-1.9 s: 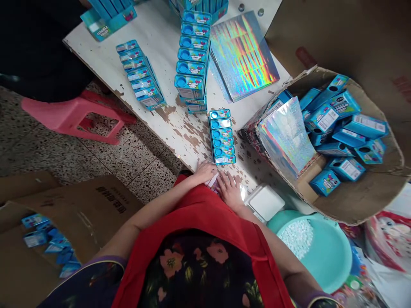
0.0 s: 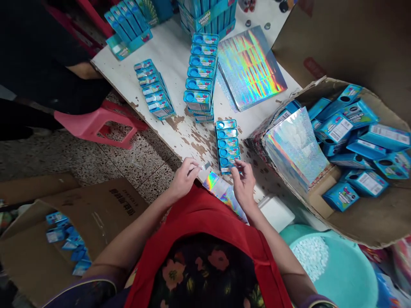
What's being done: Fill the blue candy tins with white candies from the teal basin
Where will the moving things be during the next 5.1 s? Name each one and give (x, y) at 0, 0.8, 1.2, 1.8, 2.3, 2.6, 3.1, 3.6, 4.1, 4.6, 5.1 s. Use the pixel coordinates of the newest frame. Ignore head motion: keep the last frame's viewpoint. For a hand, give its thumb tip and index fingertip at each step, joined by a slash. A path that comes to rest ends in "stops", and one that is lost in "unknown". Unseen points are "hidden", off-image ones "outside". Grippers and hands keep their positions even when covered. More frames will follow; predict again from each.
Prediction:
holographic sticker sheet: (222, 190) (222, 190) (222, 190) (229, 195) (228, 193) (227, 193) (231, 197) (228, 198) (228, 198) (228, 198) (232, 198)
left hand: (197, 169)/(195, 167) (217, 161)/(218, 160) (220, 170)/(216, 157) (226, 183)/(223, 184) (224, 180)/(222, 184) (223, 180)/(221, 183) (224, 179)/(222, 182) (224, 183)/(224, 181) (216, 153)/(217, 150) (213, 162)/(218, 152) (229, 186)/(229, 188)
right hand: (233, 167)/(234, 160) (230, 159)/(231, 164) (231, 157)/(238, 157) (231, 187)/(229, 185) (228, 195)/(227, 189) (227, 193)/(227, 184) (235, 193)/(234, 194) (232, 182)/(233, 183) (230, 149)/(230, 151) (230, 148)/(238, 149) (235, 191)/(234, 192)

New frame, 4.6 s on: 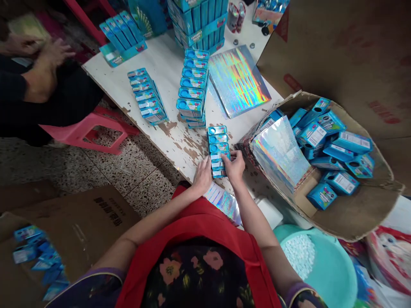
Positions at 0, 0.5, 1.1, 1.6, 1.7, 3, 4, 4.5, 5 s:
holographic sticker sheet: (223, 201) (225, 201) (224, 198) (223, 199) (225, 201) (220, 199) (219, 206) (159, 144) (146, 123)
left hand: (206, 167)/(211, 158) (222, 191)/(222, 192) (222, 187)/(219, 191) (222, 186)/(219, 191) (221, 187)/(220, 190) (206, 150)/(205, 145) (216, 192)/(214, 193) (178, 169)/(160, 154) (173, 136)/(176, 124)
right hand: (222, 154)/(230, 154) (228, 195)/(227, 196) (225, 198)/(228, 190) (225, 205)/(224, 202) (228, 202)/(228, 203) (221, 146)/(230, 143) (227, 197)/(225, 201) (182, 146)/(179, 150) (198, 159)/(204, 147)

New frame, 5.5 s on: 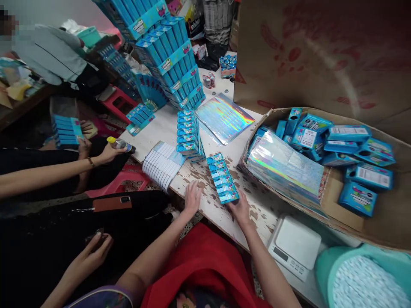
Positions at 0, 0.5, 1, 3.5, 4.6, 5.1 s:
display tray of blue tins: (222, 178) (213, 178) (214, 176) (220, 178) (226, 178) (211, 179)
left hand: (199, 189)/(198, 181) (215, 196)/(211, 183) (217, 185)/(210, 174) (203, 179)/(208, 170) (225, 183)/(219, 170) (202, 179)/(206, 176)
right hand: (227, 199)/(234, 187) (213, 199)/(220, 188) (229, 234)/(231, 222) (223, 176)/(224, 173) (234, 178)/(231, 175) unknown

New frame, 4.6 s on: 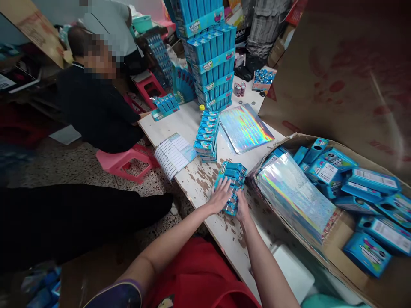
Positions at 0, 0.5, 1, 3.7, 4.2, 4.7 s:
display tray of blue tins: (231, 186) (216, 182) (203, 179) (199, 174) stops
stack of holographic sheets: (297, 192) (297, 192) (297, 192) (244, 121) (246, 126) (248, 131)
teal basin of white candies: (334, 300) (334, 300) (334, 300) (334, 300) outside outside
left hand: (230, 190)/(227, 176) (209, 179)/(212, 178) (198, 175)/(199, 174) (237, 127)/(228, 123) unknown

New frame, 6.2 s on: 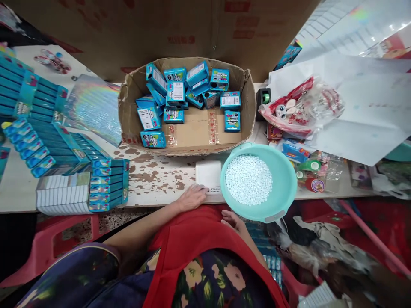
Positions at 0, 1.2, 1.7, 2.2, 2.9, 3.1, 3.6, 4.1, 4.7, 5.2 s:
teal basin of white candies: (258, 181) (280, 193) (231, 171) (152, 200) (162, 192) (165, 194) (175, 193) (175, 190) (186, 190) (183, 189)
white digital scale: (209, 176) (208, 179) (208, 179) (208, 179) (213, 179) (225, 177) (238, 174) stops
blue candy tin: (153, 139) (153, 139) (153, 139) (153, 139) (153, 139) (153, 139) (153, 139) (160, 137) (184, 169) (211, 195)
left hand: (204, 197)/(205, 196) (234, 191)/(229, 179) (154, 195)/(144, 177) (120, 202)/(113, 197) (132, 190)/(128, 184) (137, 187)/(132, 181) (139, 158)/(135, 149) (157, 138)/(158, 133) (183, 171)/(168, 163) (205, 190)/(207, 188)

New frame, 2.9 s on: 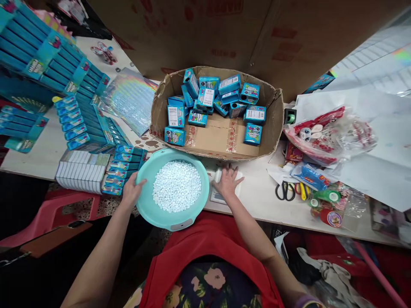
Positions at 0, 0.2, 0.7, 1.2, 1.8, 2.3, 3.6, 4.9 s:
teal basin of white candies: (172, 188) (175, 191) (186, 192) (187, 189) (197, 191) stops
white digital scale: (223, 187) (235, 187) (250, 187) stops
blue candy tin: (175, 136) (175, 136) (175, 136) (181, 136) (202, 170) (222, 202) (228, 217) (205, 196)
left hand: (145, 180)/(141, 173) (150, 178)/(146, 171) (161, 151)/(159, 142) (179, 136)/(181, 131) (204, 172)/(190, 162) (218, 196)/(219, 195) (222, 191)/(215, 189) (187, 181)/(185, 183)
right hand: (214, 180)/(223, 168) (227, 181)/(235, 168) (232, 190)/(238, 178) (210, 202)/(209, 192) (219, 200)/(216, 191) (232, 218)/(242, 198) (225, 213)/(228, 208) (202, 202)/(202, 193)

